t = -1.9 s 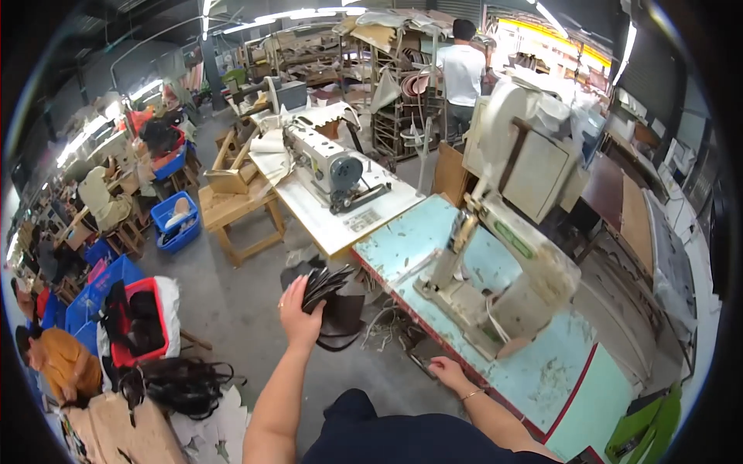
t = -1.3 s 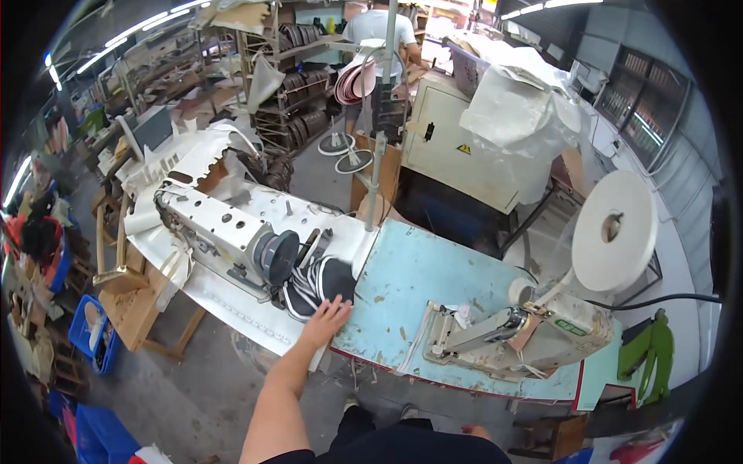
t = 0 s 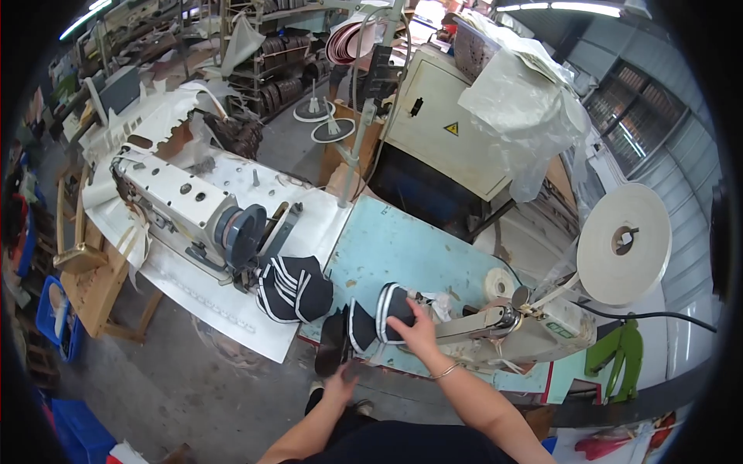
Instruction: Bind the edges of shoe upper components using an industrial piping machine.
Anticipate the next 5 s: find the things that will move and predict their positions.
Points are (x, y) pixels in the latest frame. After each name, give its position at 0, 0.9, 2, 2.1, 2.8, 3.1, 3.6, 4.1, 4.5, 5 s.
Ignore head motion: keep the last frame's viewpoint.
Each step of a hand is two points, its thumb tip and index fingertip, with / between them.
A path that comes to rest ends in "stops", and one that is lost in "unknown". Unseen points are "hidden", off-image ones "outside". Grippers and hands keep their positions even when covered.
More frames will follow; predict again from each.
small pile of black shoe pieces: (345, 333) (356, 306) stops
black white-edged shoe piece: (395, 313) (411, 360) (442, 386) (438, 387) (483, 333) (482, 323) (487, 307) (487, 307) (487, 307) hidden
black white-edged shoe piece: hidden hidden hidden hidden hidden hidden (385, 324) (383, 320) (448, 368) (495, 334)
left hand: (352, 368)/(345, 361) (383, 358)/(388, 354) (417, 374)/(417, 375) (431, 380)/(431, 376) (461, 307)/(467, 305) (462, 295)/(466, 295) (399, 298)/(387, 284) (383, 310)/(385, 304) (420, 336)/(421, 323) (467, 302)/(466, 286)
right hand: (383, 320)/(401, 299) (414, 378)/(427, 350) (443, 406)/(454, 379) (444, 408)/(452, 378) (515, 335)/(511, 327) (515, 327)/(512, 318) (490, 338)/(483, 340) (402, 355)/(397, 354) (460, 366)/(453, 354) (512, 333)/(501, 324)

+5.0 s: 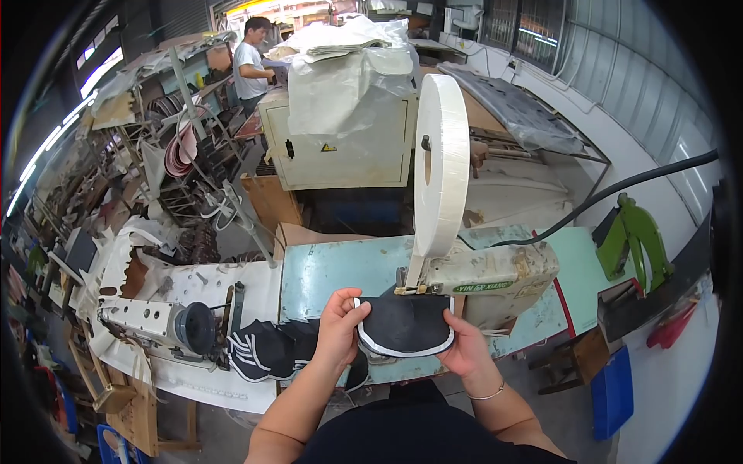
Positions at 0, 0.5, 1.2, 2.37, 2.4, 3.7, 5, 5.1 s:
black white-edged shoe piece: (405, 326) (400, 314) (405, 302) (405, 302) (405, 302) hidden hidden hidden
black white-edged shoe piece: (356, 370) (356, 370) hidden hidden hidden (405, 330) (402, 308) (402, 308)
left hand: (367, 306)/(362, 293) (354, 316)/(348, 305) (355, 447)/(352, 448) (362, 393)/(358, 385) (364, 397)/(361, 389) (377, 305)/(375, 307) (340, 356)/(334, 348) (334, 340)/(330, 334)
right hand: (446, 311)/(430, 308) (447, 302)/(435, 298) (428, 307)/(413, 310) (408, 331)/(410, 317) (403, 335)/(406, 321) (451, 313)/(442, 311) (407, 362)/(401, 370) (391, 368)/(387, 374)

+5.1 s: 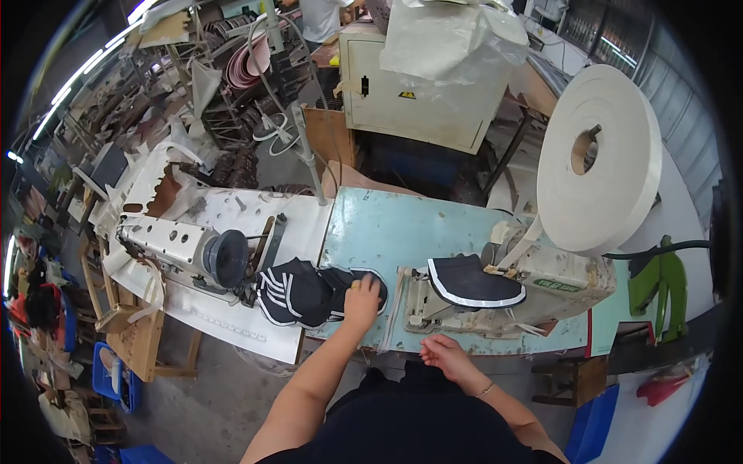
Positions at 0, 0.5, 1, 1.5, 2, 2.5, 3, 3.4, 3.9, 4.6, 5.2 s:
black white-edged shoe piece: (365, 290) (430, 350) (477, 304) (470, 291) (478, 284) (478, 284) (478, 284) (478, 284) hidden hidden hidden
black white-edged shoe piece: hidden hidden hidden hidden (354, 295) (392, 306) (436, 338) (461, 334) (471, 299) (475, 279) (475, 279)
black white-edged shoe piece: hidden hidden hidden hidden hidden hidden hidden hidden hidden (373, 298) (409, 329)
left hand: (379, 295)/(377, 288) (406, 352)/(409, 339) (442, 283)/(440, 267) (438, 272)/(434, 261) (357, 300)/(350, 290) (378, 328)/(381, 325) (384, 341)/(388, 334) (435, 334)/(441, 317) (451, 280)/(451, 279) (387, 289)/(378, 277) (392, 350)/(408, 347)
right hand: (431, 339)/(425, 344) (441, 351)/(435, 342) (516, 300)/(498, 294) (508, 286)/(493, 278) (479, 316)/(467, 325) (416, 339)/(429, 313) (462, 340)/(463, 326) (504, 333)/(499, 309) (518, 293)/(503, 285) (502, 306)/(495, 314) (433, 335)/(431, 315)

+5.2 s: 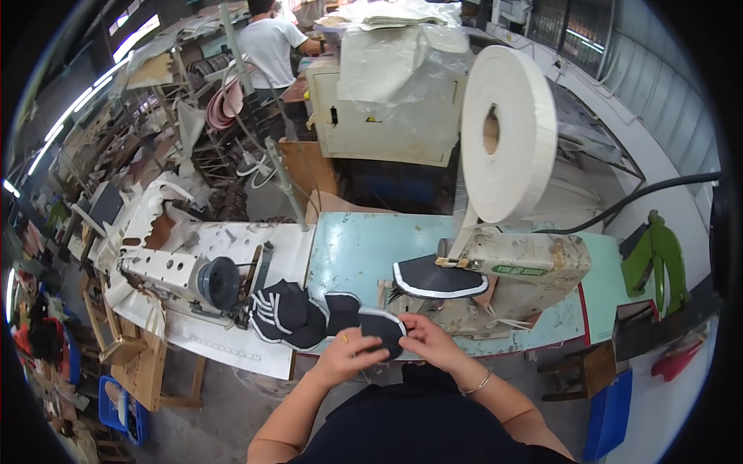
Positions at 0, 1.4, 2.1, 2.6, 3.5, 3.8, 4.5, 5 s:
black white-edged shoe piece: (378, 332) (432, 286) (436, 281) (436, 281) hidden hidden hidden hidden
black white-edged shoe piece: hidden hidden (349, 309) (432, 340) (431, 283) stops
black white-edged shoe piece: hidden hidden hidden hidden hidden (342, 315) (347, 313) (415, 358)
left hand: (368, 355)/(382, 350) (403, 264)/(400, 255) (348, 316)/(348, 311) (400, 336)/(394, 309) (399, 261)/(395, 253) (352, 316)/(344, 308) (351, 315)/(336, 305) (381, 350)/(406, 323)
right hand: (405, 337)/(403, 319) (479, 283)/(470, 282) (429, 331)/(423, 337) (463, 326)/(454, 312) (476, 279)/(468, 280) (467, 309)/(459, 315) (387, 345)/(385, 345) (434, 343)/(435, 338)

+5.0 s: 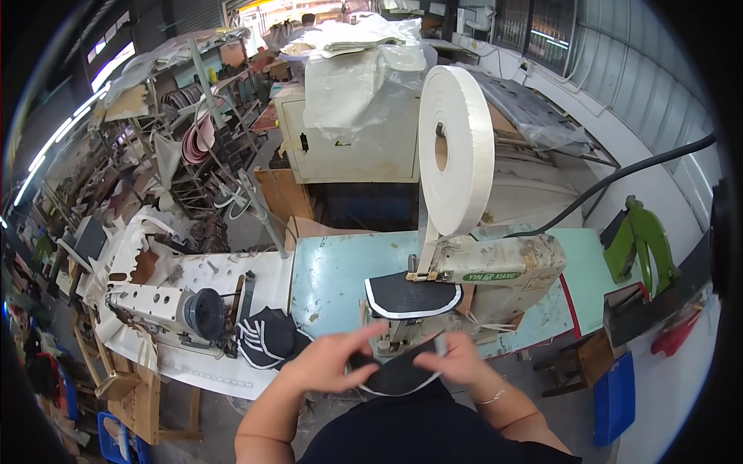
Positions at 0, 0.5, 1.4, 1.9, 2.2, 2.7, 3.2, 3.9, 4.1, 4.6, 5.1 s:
black white-edged shoe piece: (401, 371) (415, 312) (421, 287) (421, 287) (421, 287) hidden hidden hidden hidden hidden hidden
black white-edged shoe piece: (298, 346) (298, 346) (298, 346) (319, 360) (346, 355) (410, 312) (415, 303) (412, 291) (412, 291) (412, 291) hidden
black white-edged shoe piece: hidden hidden hidden hidden hidden hidden hidden (273, 334) (277, 332) (395, 351) (412, 311)
left hand: (366, 366)/(388, 338) (378, 289)/(372, 277) (336, 353)/(329, 345) (326, 371)/(306, 354) (350, 379)/(352, 363) (383, 296)/(379, 271) (383, 285)/(373, 270) (279, 341)/(268, 336) (281, 340)/(269, 334) (362, 348)/(362, 325) (385, 295)/(381, 286)
right hand: (418, 355)/(418, 350) (460, 297)/(453, 298) (452, 318)/(446, 327) (401, 350)/(399, 358) (389, 364)/(395, 349) (458, 302)/(442, 300) (457, 290)/(450, 292) (422, 327)/(419, 335) (408, 337)/(406, 343) (424, 346)/(415, 343) (458, 303)/(436, 301)

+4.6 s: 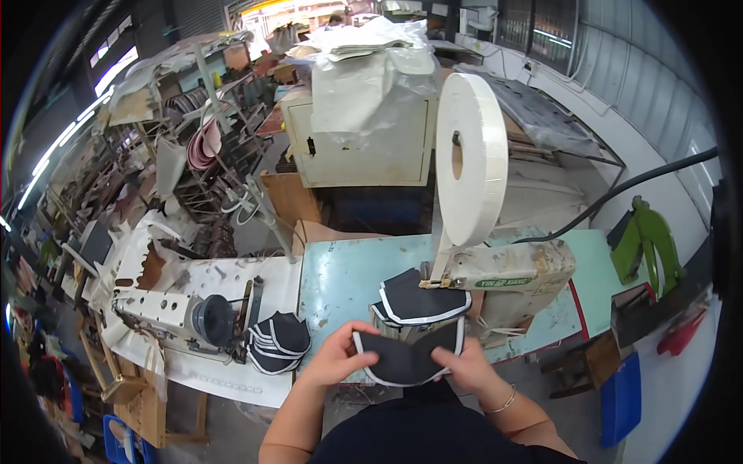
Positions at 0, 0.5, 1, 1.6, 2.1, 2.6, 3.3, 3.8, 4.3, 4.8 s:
black white-edged shoe piece: (407, 357) (424, 317) (415, 302) (425, 299) (425, 299) (425, 299) hidden hidden hidden hidden
black white-edged shoe piece: hidden hidden hidden (296, 335) (359, 360) (402, 383) (427, 317) (427, 312) (437, 294) (432, 295)
left hand: (374, 354)/(374, 331) (396, 301)/(392, 292) (386, 290)/(384, 285) (280, 328)/(270, 323) (374, 385)/(368, 346) (392, 388)/(396, 378) (405, 294)/(395, 281) (406, 292)/(393, 281) (342, 298)/(333, 292) (284, 320)/(282, 323)
right hand: (436, 351)/(427, 348) (469, 308)/(447, 306) (465, 294)/(454, 294) (429, 338)/(425, 347) (424, 350)/(420, 358) (410, 376)/(409, 360) (469, 299)/(462, 304) (468, 296)/(460, 296) (481, 302)/(472, 309) (434, 335)/(430, 343)

